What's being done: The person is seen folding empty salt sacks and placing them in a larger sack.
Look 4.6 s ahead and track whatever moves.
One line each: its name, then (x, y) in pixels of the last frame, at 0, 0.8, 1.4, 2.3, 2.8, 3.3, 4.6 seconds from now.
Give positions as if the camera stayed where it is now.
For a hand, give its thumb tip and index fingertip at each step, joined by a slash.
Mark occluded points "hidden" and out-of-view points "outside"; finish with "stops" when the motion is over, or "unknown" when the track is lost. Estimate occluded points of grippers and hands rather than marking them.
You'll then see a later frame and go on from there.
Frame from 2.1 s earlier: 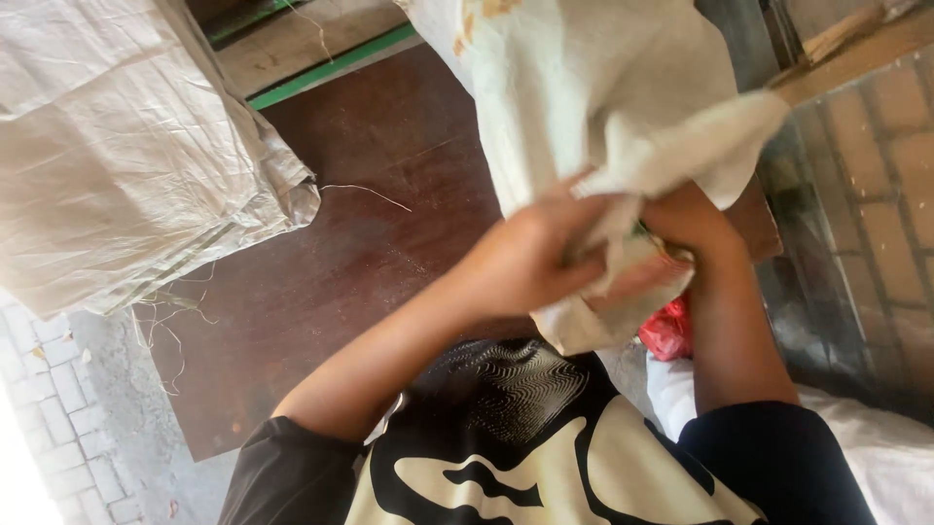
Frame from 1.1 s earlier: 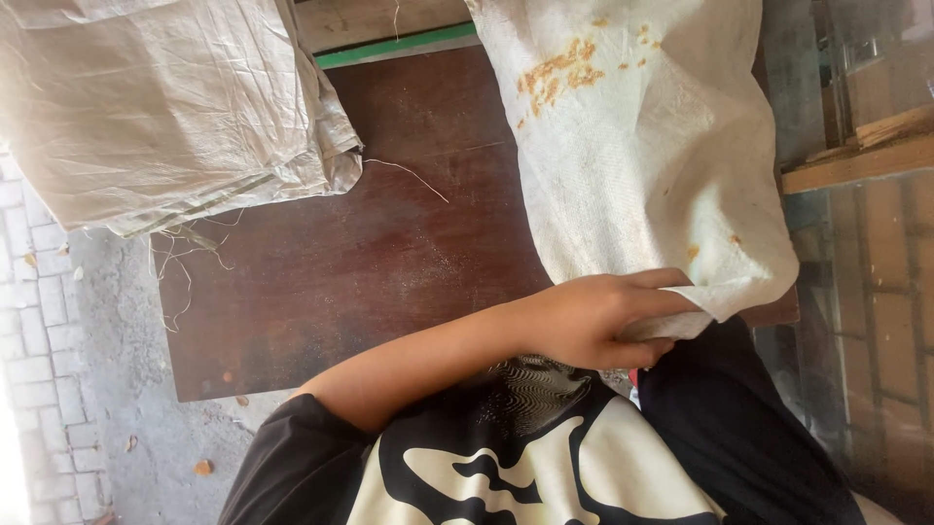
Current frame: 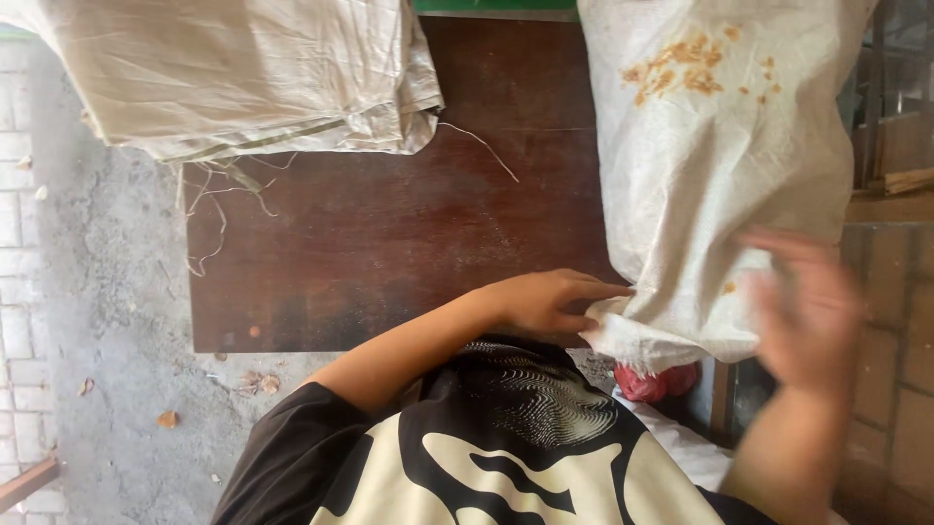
large white sack with orange stains: (718, 146) (739, 124) (727, 136) stops
white salt sack with gear logo: (248, 58) (248, 58) (248, 58) (334, 47) (344, 93) (402, 121) (447, 156)
left hand: (592, 331)/(633, 288) (470, 271)/(480, 247) (368, 175)/(364, 150) (270, 174)/(266, 132) (409, 238)/(365, 162) (186, 176)/(194, 185) (408, 230)/(410, 197)
right hand: (751, 274)/(756, 251) (610, 205)/(637, 155) (483, 234)/(485, 190) (469, 192)/(463, 181) (467, 191)/(462, 185) (656, 198)/(672, 184) (672, 280)/(669, 272)

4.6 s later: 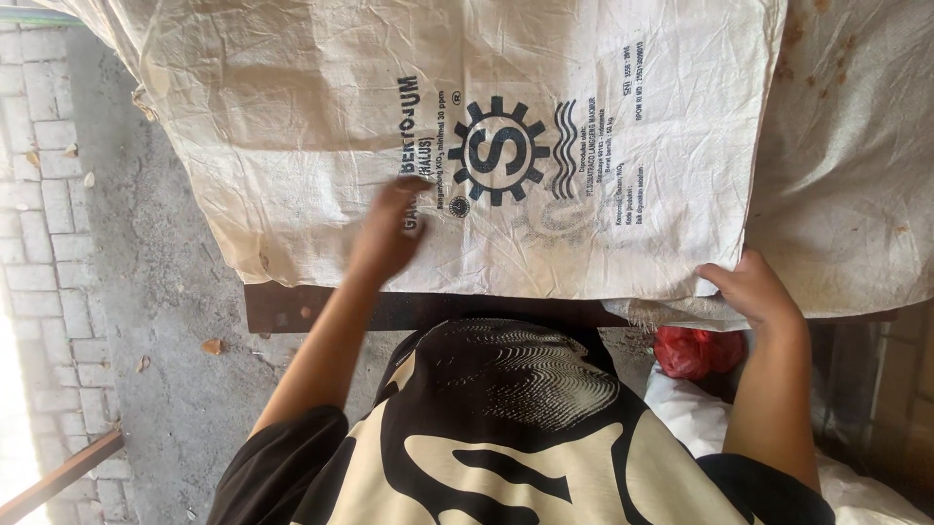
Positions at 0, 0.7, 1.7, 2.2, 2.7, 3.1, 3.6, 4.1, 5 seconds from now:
white salt sack with gear logo: (467, 139) (477, 140) (407, 145) (389, 121) (395, 124) (399, 121) (548, 146) (534, 149) (513, 141)
left hand: (430, 220)/(433, 186) (566, 255)/(566, 206) (479, 218)/(460, 207) (435, 196)/(419, 173) (519, 312)/(535, 276) (533, 287)/(520, 219) (525, 253)/(529, 205) (537, 201)/(546, 182) (493, 247)/(485, 189)
right hand: (703, 269)/(699, 259) (642, 244)/(657, 205) (533, 130)/(542, 77) (529, 124)/(550, 81) (579, 108)/(609, 76) (558, 129)/(574, 121) (704, 146)/(716, 118) (532, 164)/(554, 109) (529, 158)/(540, 110)

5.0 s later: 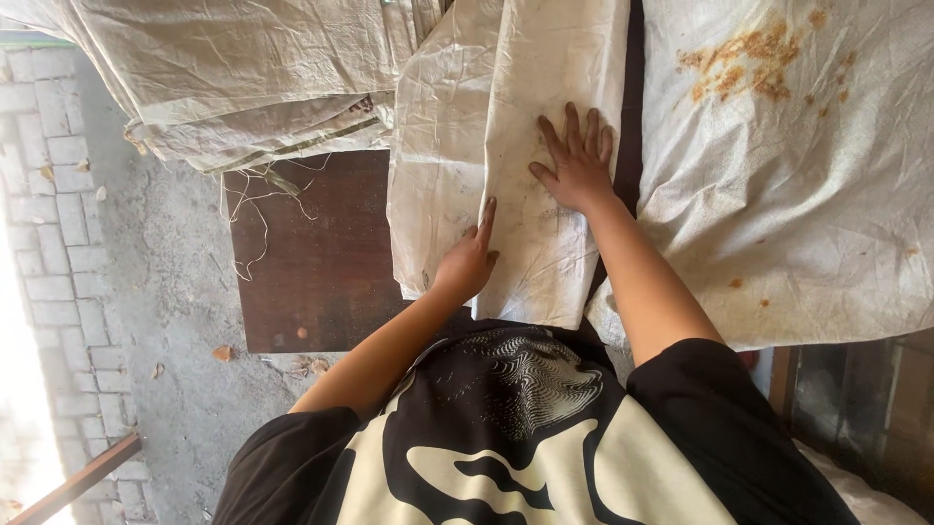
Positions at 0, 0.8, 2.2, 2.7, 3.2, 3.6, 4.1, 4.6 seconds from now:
large white sack with orange stains: (788, 134) (788, 134) (788, 134) (799, 166) (802, 145) stops
white salt sack with gear logo: (511, 153) (510, 153) (516, 159) (512, 157) (509, 158) (509, 159) (549, 166) (516, 163)
left hand: (494, 256)/(486, 198) (499, 316)/(537, 234) (497, 313)/(539, 233) (497, 313)/(539, 234) (495, 311)/(535, 231) (513, 294)/(523, 213) (532, 168)/(533, 155) (468, 152)/(461, 138)
right hand: (530, 165)/(542, 118) (559, 117)/(591, 88) (579, 278)/(583, 235) (628, 308)/(641, 274) (587, 266)/(607, 241) (583, 170)/(597, 143) (582, 176)/(609, 125) (470, 223)/(482, 170)

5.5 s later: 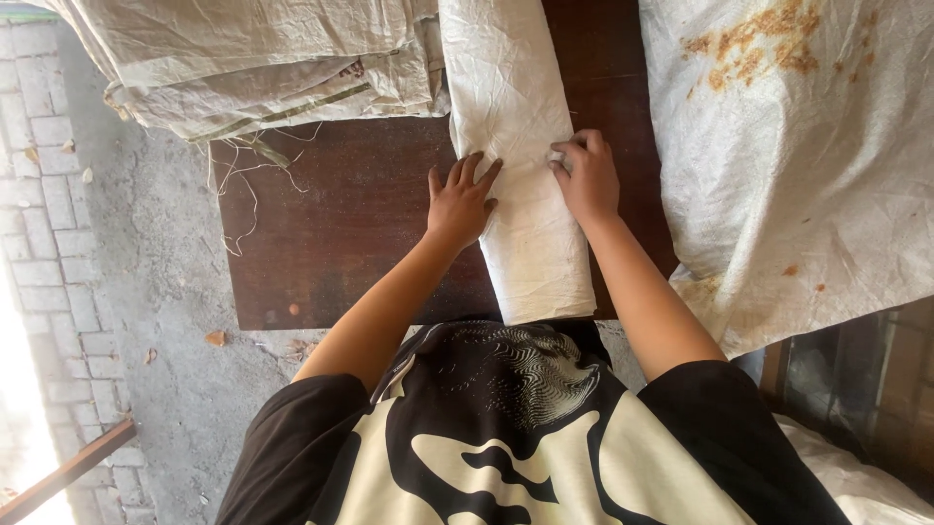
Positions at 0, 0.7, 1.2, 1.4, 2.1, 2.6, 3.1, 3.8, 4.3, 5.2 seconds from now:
white salt sack with gear logo: (518, 153) (522, 152) (555, 167) (556, 161) (522, 162) (505, 172) (504, 172) (505, 170) (497, 169) (507, 209)
left hand: (495, 202)/(499, 158) (565, 181)/(554, 91) (559, 133)/(554, 94) (501, 133)/(476, 73) (480, 174)/(450, 109) (479, 199)/(480, 154) (490, 202)/(493, 162) (484, 203)/(491, 164) (503, 221)/(513, 185) (527, 262)/(511, 216)
right hand: (552, 166)/(553, 146) (566, 135)/(583, 115) (571, 141)/(593, 108) (611, 107)/(618, 88) (569, 102)/(587, 102) (508, 213)/(506, 174) (500, 220)/(507, 172) (511, 207)/(509, 165) (514, 127)/(504, 76) (520, 240)/(513, 217)

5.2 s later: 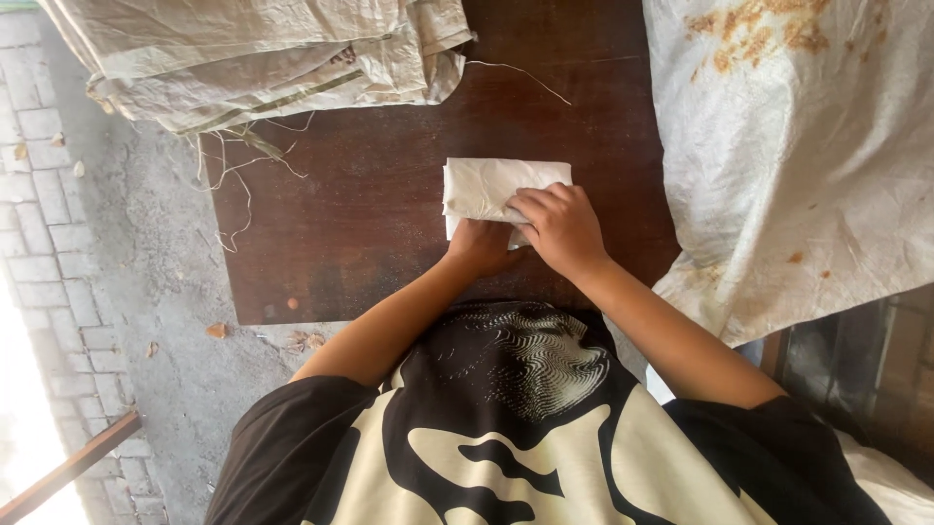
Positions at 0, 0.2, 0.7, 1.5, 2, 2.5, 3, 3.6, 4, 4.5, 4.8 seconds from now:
white salt sack with gear logo: (504, 197) (498, 197) (507, 203) (507, 209) (508, 216) (528, 212) (527, 210) (534, 211) (599, 190) (812, 202) (864, 197)
left hand: (524, 250)/(508, 204) (505, 272)/(503, 215) (507, 238)/(514, 182) (477, 228)/(481, 178) (485, 218)/(477, 180) (512, 236)/(480, 177) (506, 207)/(471, 148) (517, 204)/(499, 171) (569, 186)/(580, 142) (743, 239)/(758, 186) (713, 310)/(740, 300)
right hand: (518, 227)/(511, 204) (515, 227)/(510, 205) (512, 253)/(509, 223) (533, 226)/(549, 171) (533, 226)/(541, 170) (537, 185)/(552, 132) (538, 206)/(559, 152) (541, 206)/(591, 159) (607, 199)/(624, 169) (843, 212)/(858, 184) (891, 203)/(913, 184)

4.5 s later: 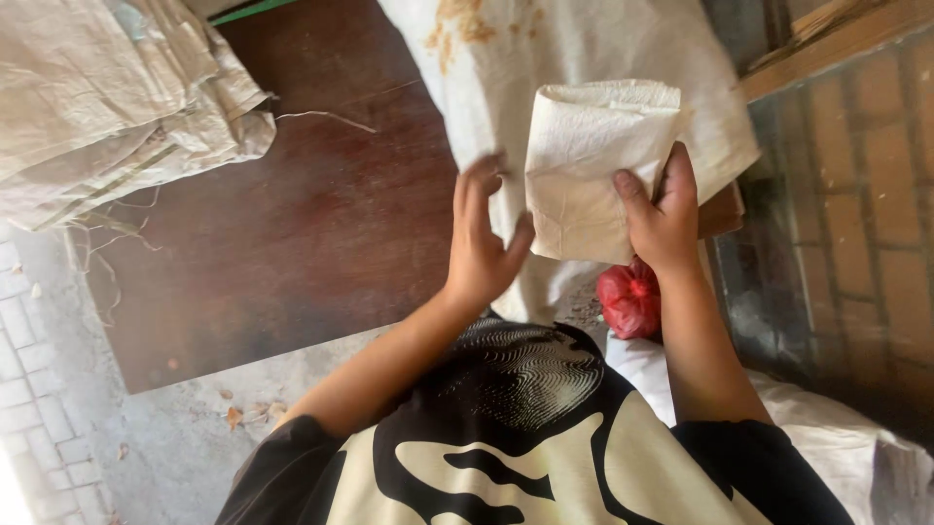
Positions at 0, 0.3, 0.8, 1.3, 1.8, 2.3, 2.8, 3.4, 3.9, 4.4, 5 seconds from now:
large white sack with orange stains: (569, 66) (569, 66) (566, 68) (563, 71) (543, 71) (548, 27) outside outside outside outside outside
white salt sack with gear logo: (598, 172) (668, 151) (626, 216) (569, 226) (538, 168) (506, 106) (476, 48) outside outside hidden hidden
left hand: (528, 225)/(513, 175) (583, 294)/(609, 278) (510, 168)/(515, 135) (532, 165)/(529, 127) (496, 171)/(496, 139) (514, 147)/(517, 117) outside outside outside outside outside
right hand: (620, 175)/(637, 144) (688, 151)/(712, 126) (644, 207)/(638, 177) (557, 189)/(561, 159) (515, 115)/(522, 98) (497, 55)/(504, 31) outside outside (432, 29)/outside (451, 50)/outside (458, 51)/outside

